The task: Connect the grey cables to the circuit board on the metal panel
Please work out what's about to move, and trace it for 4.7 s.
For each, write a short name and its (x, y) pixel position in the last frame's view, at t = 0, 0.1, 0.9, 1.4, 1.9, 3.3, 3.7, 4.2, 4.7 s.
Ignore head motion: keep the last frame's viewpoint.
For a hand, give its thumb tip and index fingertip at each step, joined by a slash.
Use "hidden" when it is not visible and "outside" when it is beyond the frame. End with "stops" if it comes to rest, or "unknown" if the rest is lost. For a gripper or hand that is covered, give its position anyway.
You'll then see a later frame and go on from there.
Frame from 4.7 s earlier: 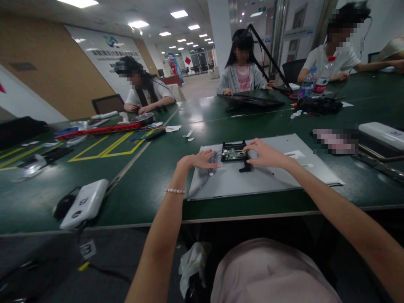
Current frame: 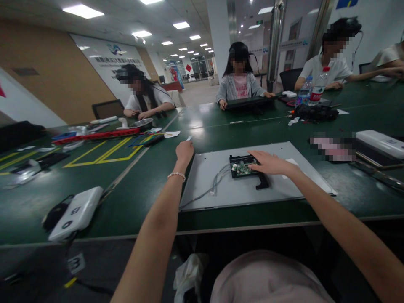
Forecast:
left hand: (192, 144)/(193, 144) (197, 141)/(199, 139) (234, 156)/(238, 156) (234, 157)/(238, 156) (234, 157)/(238, 157) (187, 147)/(190, 139) (188, 144)/(189, 144) (187, 145)/(190, 144) (196, 143)/(191, 140)

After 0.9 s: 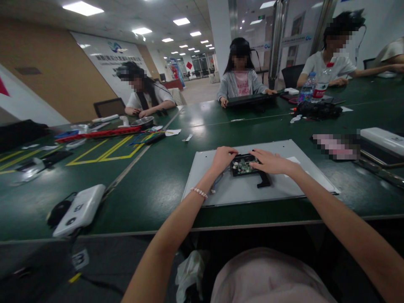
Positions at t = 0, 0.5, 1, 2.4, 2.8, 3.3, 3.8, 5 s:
long white tape strip: (188, 138) (188, 138) (188, 138) (188, 138) (188, 138) (188, 138) (190, 135) (218, 151)
left hand: (235, 154)/(239, 154) (234, 155)/(239, 154) (235, 156)/(239, 155) (187, 145)/(190, 137) (189, 142)/(190, 142) (188, 143)/(191, 142) (196, 141)/(192, 138) (217, 145)/(221, 145)

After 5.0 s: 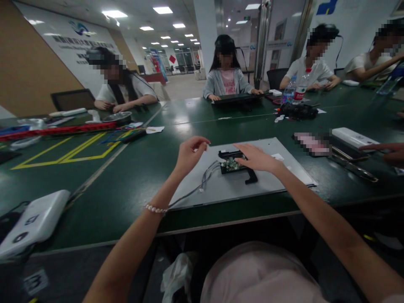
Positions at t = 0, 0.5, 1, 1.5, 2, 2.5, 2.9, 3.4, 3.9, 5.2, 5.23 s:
long white tape strip: (208, 147) (207, 154) (211, 162) (205, 173) (205, 174) (205, 176) (206, 178) (207, 181) (207, 183) (101, 196) (101, 196)
left hand: (205, 144)/(209, 144) (206, 153)/(209, 153) (206, 158)/(209, 158) (204, 166)/(208, 168) (205, 171)/(206, 171) (207, 172)/(206, 172) (210, 175)/(207, 172) (212, 175)/(207, 171) (211, 175)/(206, 172) (195, 160)/(191, 154) (195, 160)/(191, 154)
right hand: (236, 160)/(233, 145) (222, 169)/(216, 153) (224, 167)/(217, 168) (215, 178)/(211, 180) (214, 180)/(212, 182) (215, 179)/(213, 183) (213, 187)/(213, 187) (216, 190)/(217, 191) (218, 189)/(220, 191) (275, 153)/(276, 149) (274, 153)/(275, 149)

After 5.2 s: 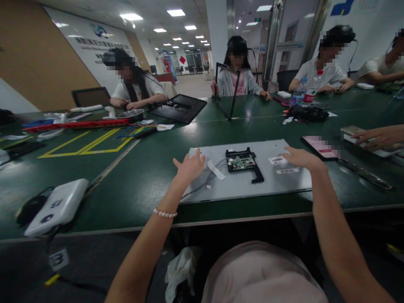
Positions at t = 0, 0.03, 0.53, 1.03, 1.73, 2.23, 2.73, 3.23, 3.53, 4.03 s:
grey metal panel: (251, 172) (250, 172) (221, 172) (210, 175) (194, 176) (176, 176) (162, 175) stops
left hand: (204, 157)/(200, 151) (204, 157)/(200, 151) (196, 149)/(188, 142) (240, 172)/(237, 164) (253, 186)/(242, 173) (229, 186)/(222, 173) (209, 187)/(206, 174) (208, 187)/(205, 175) (206, 187)/(202, 178) (207, 188)/(199, 177)
right hand: (282, 154)/(284, 150) (282, 154)/(283, 150) (266, 159)/(264, 153) (256, 165)/(254, 161) (248, 175)/(242, 164) (240, 190)/(231, 177) (236, 192)/(227, 177) (232, 196)/(222, 180) (231, 201)/(219, 184) (230, 201)/(219, 184)

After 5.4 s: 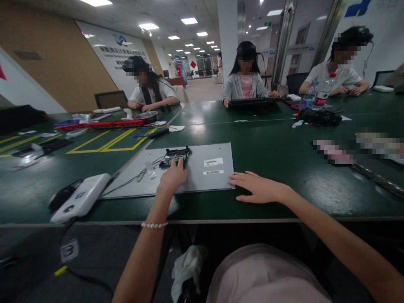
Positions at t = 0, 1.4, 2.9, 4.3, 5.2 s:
grey metal panel: (174, 170) (174, 170) (174, 170) (174, 170) (187, 174)
long white tape strip: (151, 170) (155, 169) (152, 169) (174, 146) (177, 145)
left hand: (185, 168)/(181, 159) (159, 169)/(145, 172) (158, 168)/(147, 170) (198, 155)/(197, 153) (232, 172)/(226, 162)

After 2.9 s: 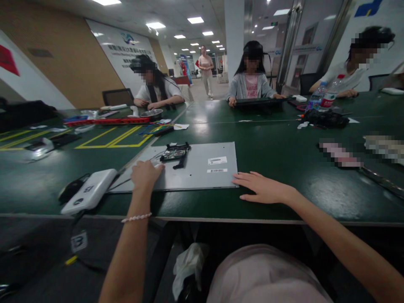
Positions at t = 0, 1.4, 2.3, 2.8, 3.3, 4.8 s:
grey metal panel: (179, 167) (179, 167) (192, 172) (197, 173) (202, 175) (240, 177)
long white tape strip: (157, 165) (180, 143) stops
left hand: (163, 165)/(152, 166) (203, 152)/(201, 151) (236, 171)/(230, 161) (238, 181)/(232, 168) (240, 191)/(235, 181) (217, 183)/(218, 175)
right hand: (242, 199)/(232, 182) (242, 199)/(231, 182) (240, 198)/(236, 181) (245, 192)/(243, 182) (255, 194)/(251, 183) (270, 190)/(269, 175)

